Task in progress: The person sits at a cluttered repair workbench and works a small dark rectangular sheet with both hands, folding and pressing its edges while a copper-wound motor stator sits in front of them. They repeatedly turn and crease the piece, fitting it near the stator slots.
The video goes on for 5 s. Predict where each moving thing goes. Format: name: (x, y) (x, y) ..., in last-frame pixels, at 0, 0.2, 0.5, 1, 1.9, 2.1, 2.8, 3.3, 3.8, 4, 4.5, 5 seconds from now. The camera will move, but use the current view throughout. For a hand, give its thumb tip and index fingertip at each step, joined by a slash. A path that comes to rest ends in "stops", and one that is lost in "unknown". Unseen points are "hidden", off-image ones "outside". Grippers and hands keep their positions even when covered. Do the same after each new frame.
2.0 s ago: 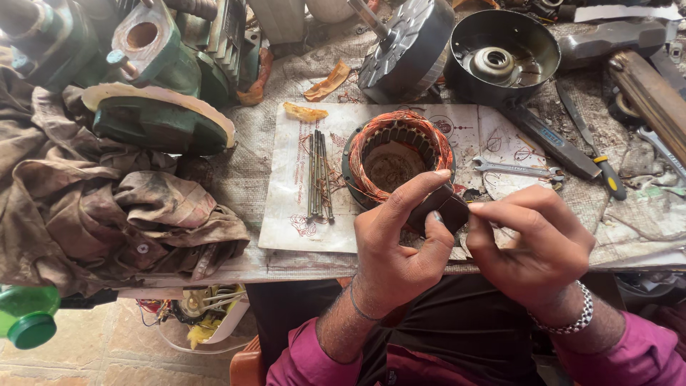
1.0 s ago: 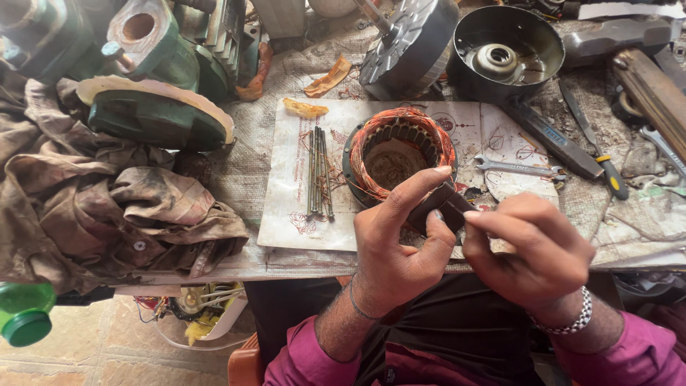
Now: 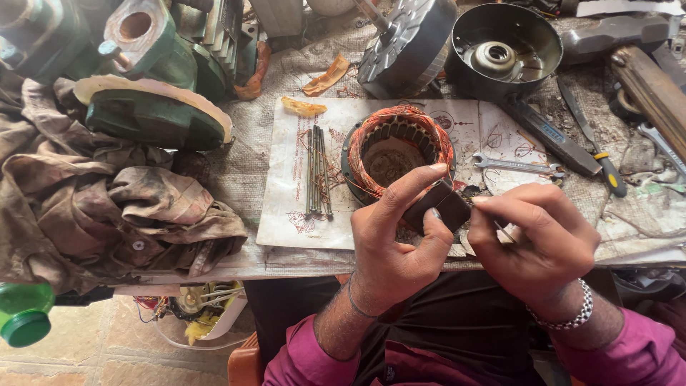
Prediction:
small dark rectangular sheet: (441, 206) (437, 206) (438, 207) (437, 206) (432, 211) (433, 212) (429, 217) (430, 219) stops
thin metal scraper blade: (467, 198) (466, 199) (464, 199) (460, 199) (454, 207) (456, 206) (457, 210) (457, 212) (455, 217) (454, 216) (461, 218) (449, 224)
right hand: (478, 203)/(489, 194) (474, 206)/(482, 196) (476, 210)/(484, 200) (472, 211)/(481, 201) (469, 215)/(474, 206) (470, 214)/(477, 205) (472, 219)/(478, 209) (471, 214)/(478, 206) (469, 223)/(474, 214) (468, 223)/(473, 214) (473, 217)/(480, 209) (457, 237)/(470, 220)

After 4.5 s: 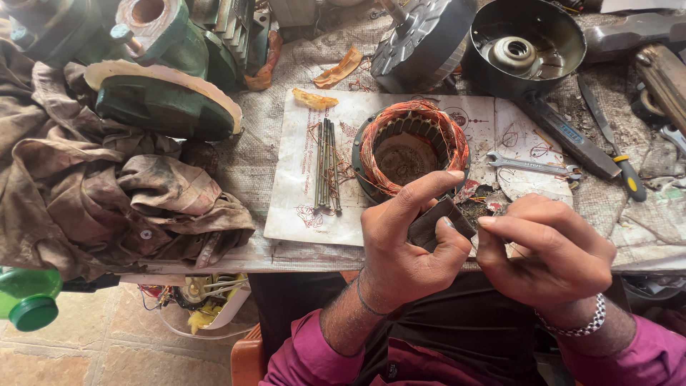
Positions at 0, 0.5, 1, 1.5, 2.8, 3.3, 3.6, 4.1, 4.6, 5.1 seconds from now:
thin metal scraper blade: (472, 218) (459, 223) stops
right hand: (483, 217)/(491, 209) (466, 237)/(481, 220) (471, 232)/(482, 216) (471, 233)/(483, 217) (466, 237)/(478, 222) (466, 240)/(479, 224) (461, 238)/(473, 226) (462, 237)/(473, 226) (464, 238)/(473, 225) (466, 237)/(479, 224)

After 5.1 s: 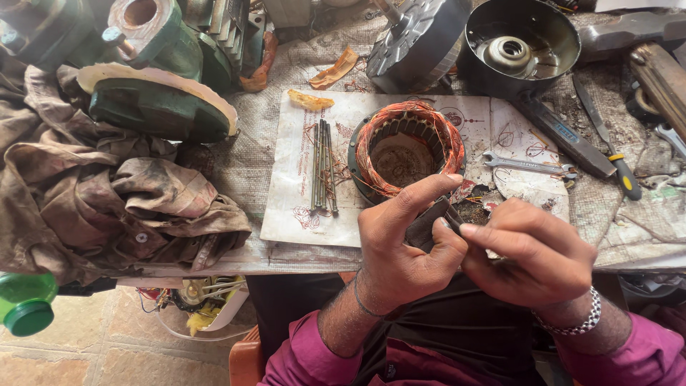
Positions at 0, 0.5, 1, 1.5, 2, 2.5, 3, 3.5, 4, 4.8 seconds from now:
right hand: (463, 237)/(475, 224) (462, 237)/(474, 222) (466, 230)/(478, 217) (464, 232)/(477, 219) (473, 225)/(480, 215) (467, 229)/(477, 217) (465, 229)/(476, 216) stops

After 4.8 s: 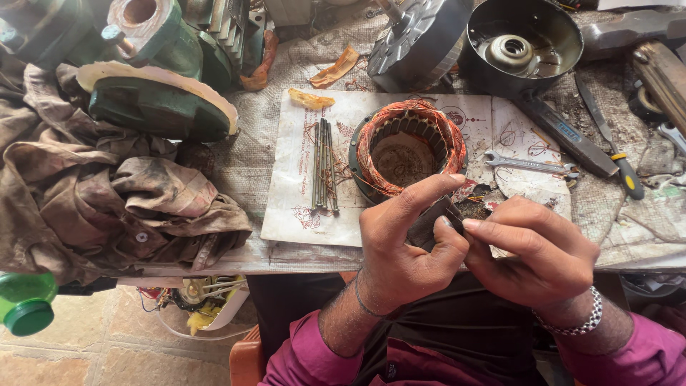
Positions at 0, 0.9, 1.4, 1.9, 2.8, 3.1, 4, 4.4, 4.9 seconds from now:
small dark rectangular sheet: (435, 220) (440, 218) (443, 216) (445, 215) (449, 226) (449, 226) (441, 221) (438, 220) (448, 215)
thin metal scraper blade: (458, 219) (476, 198) (511, 214) (499, 222) (517, 264) (524, 262) (511, 263) (506, 263) (512, 257)
left hand: (445, 220)/(450, 183) (442, 219)/(447, 173) (446, 213)/(448, 178) (448, 215)/(448, 176) (460, 224)/(467, 197) (459, 233)/(467, 198) (457, 224)/(461, 194) (455, 222)/(456, 195) (470, 234)/(460, 184)
right hand: (463, 230)/(475, 217) (485, 201)/(489, 194) (514, 204)/(523, 197) (481, 220)/(492, 193) (471, 227)/(491, 206) (475, 227)/(484, 212) (474, 216)/(478, 204) (471, 215)/(474, 204) (479, 208)/(480, 192)

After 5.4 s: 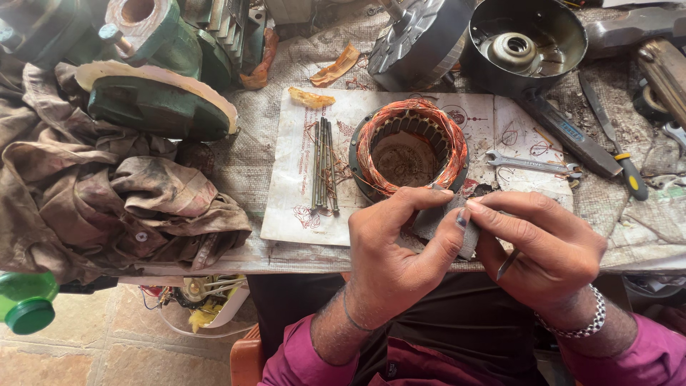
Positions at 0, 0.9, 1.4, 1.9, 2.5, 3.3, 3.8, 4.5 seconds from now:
small dark rectangular sheet: (446, 223) (445, 218) (451, 215) (452, 213) (445, 204) (432, 188) (434, 179) (432, 187)
thin metal scraper blade: (507, 264) (507, 259) (499, 259) (499, 256) (494, 255) (480, 254) (472, 253) (470, 256)
left hand: (461, 213)/(445, 199) (460, 219)/(447, 196) (437, 213)/(423, 204) (440, 220)/(436, 222) (433, 213)/(421, 188) (433, 207)/(409, 164) (439, 200)/(428, 178) (436, 209)/(430, 189)
right hand: (485, 219)/(476, 200) (487, 213)/(477, 197) (484, 216)/(472, 199) (483, 212)/(475, 195) (481, 205)/(472, 190) (470, 212)/(448, 186) (467, 207)/(449, 182) (454, 211)/(445, 193)

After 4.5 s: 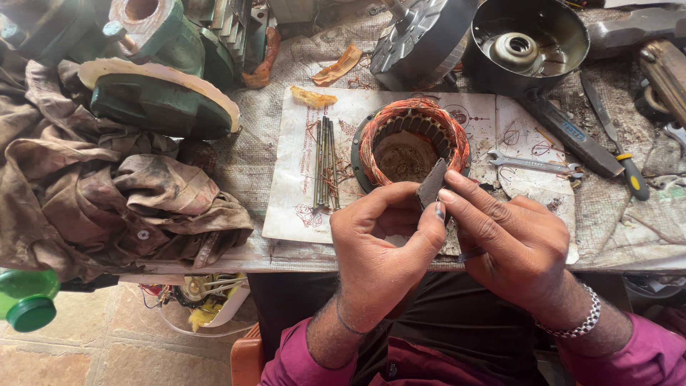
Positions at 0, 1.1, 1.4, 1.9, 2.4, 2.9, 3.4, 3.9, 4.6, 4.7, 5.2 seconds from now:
small dark rectangular sheet: (433, 187) (425, 195) (424, 196) stops
thin metal scraper blade: (472, 255) (464, 251) (461, 250) (479, 238) (499, 225) (492, 204) (437, 212) (432, 212) (438, 203) (437, 202) (447, 200)
left hand: (438, 209)/(431, 189) (413, 210)/(414, 208) (412, 213)/(414, 210) (412, 208)/(409, 207) (414, 212)/(414, 206) (412, 211)/(414, 203) (410, 215)/(411, 208) (418, 217)/(414, 217) stops
right hand: (455, 211)/(446, 193) (459, 222)/(437, 195) (458, 228)/(432, 198) (446, 218)/(495, 172) (453, 222)/(502, 198) (494, 215)/(514, 205) (462, 217)/(456, 209) (449, 221)/(447, 208) (449, 217)/(448, 203) (448, 216)/(449, 202) (462, 213)/(460, 194)

